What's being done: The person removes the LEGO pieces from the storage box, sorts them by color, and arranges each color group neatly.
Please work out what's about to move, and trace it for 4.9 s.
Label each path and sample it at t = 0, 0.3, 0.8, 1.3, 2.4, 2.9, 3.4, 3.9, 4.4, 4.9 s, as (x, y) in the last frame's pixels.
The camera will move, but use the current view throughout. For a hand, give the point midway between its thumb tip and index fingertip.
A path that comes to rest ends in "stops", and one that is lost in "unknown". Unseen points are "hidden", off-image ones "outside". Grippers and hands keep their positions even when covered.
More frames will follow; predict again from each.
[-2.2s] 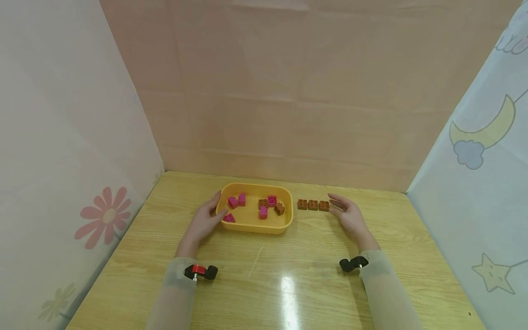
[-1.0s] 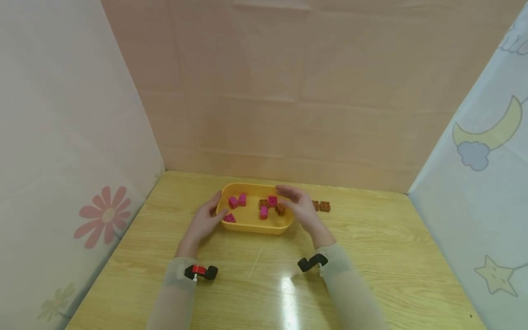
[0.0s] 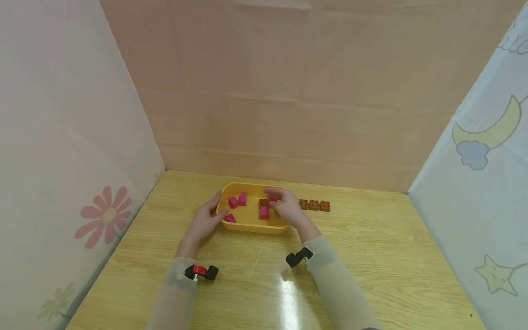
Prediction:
brown LEGO brick: (263, 203) (263, 203) (263, 203) (264, 203) (263, 203) (262, 200) (263, 196) (273, 195) (301, 196) (328, 202)
right hand: (271, 198) (270, 201) (271, 204) (269, 205) (265, 204) (266, 198) (267, 195) (278, 194) (308, 195) (336, 202)

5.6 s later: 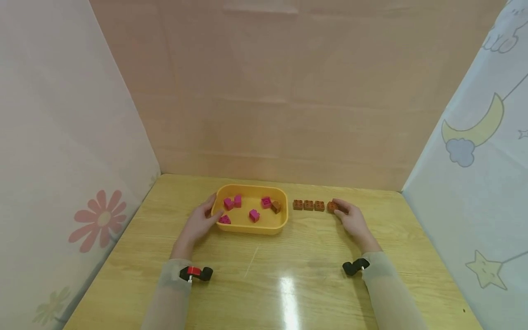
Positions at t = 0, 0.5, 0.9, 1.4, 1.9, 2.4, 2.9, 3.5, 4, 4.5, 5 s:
right hand: (340, 206) (338, 206) (337, 206) (337, 205) (339, 205) (342, 204) (340, 201) (318, 197) (295, 194) (272, 197) (270, 201)

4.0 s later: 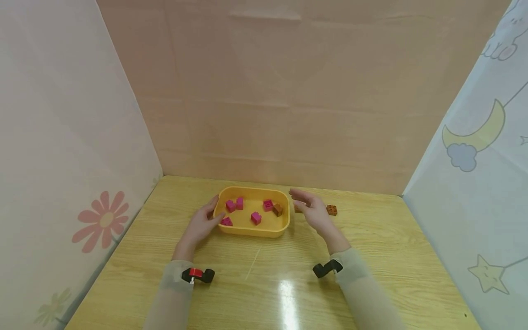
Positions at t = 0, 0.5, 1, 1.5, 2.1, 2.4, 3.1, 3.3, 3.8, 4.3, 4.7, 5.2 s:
brown LEGO brick: (278, 210) (278, 210) (278, 210) (274, 211) (270, 212) (268, 210) (265, 211) (264, 211) (262, 209) (262, 207) (265, 205) (280, 202)
right hand: (297, 197) (274, 199) (273, 203) (271, 203) (269, 206) (266, 208) (262, 216) (262, 216) (261, 215) (262, 208) (266, 205) (283, 204)

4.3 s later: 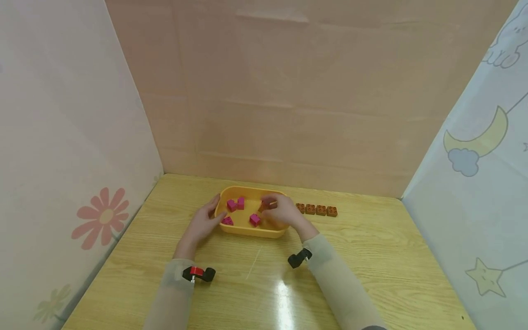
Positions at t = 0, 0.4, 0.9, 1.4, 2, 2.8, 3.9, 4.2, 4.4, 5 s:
brown LEGO brick: (266, 207) (268, 205) (283, 203) (321, 201) (341, 208) stops
right hand: (265, 208) (270, 205) (286, 204) (325, 202) (347, 208) (348, 211) (347, 211) (348, 211) (349, 211) (351, 206)

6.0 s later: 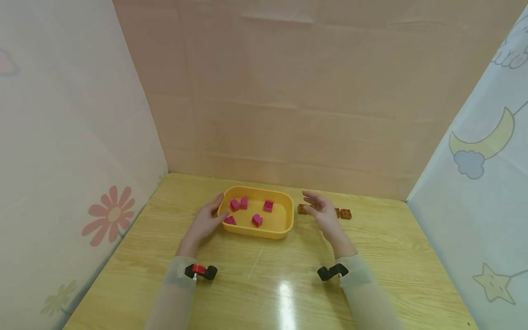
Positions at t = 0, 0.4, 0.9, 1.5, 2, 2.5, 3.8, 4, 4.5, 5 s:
pink LEGO brick: (257, 220) (257, 220) (257, 220) (257, 220) (258, 219) (258, 219) (257, 209) (261, 204) (277, 198) (291, 199)
right hand: (308, 201) (283, 205) (268, 210) (261, 219) (260, 222) (260, 223) (259, 211) (264, 204) (282, 197) (296, 198)

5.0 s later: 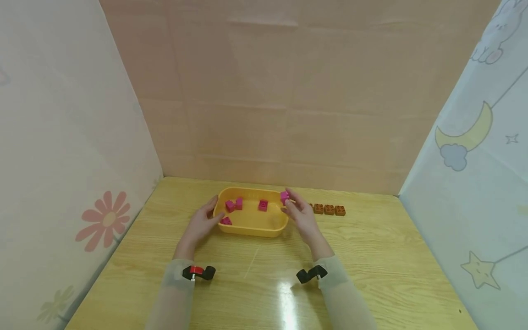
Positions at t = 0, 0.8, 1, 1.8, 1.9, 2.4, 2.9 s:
pink LEGO brick: (285, 197) (297, 219) stops
right hand: (290, 196) (301, 218) (302, 219) (302, 219) (302, 219) (303, 219) (300, 210)

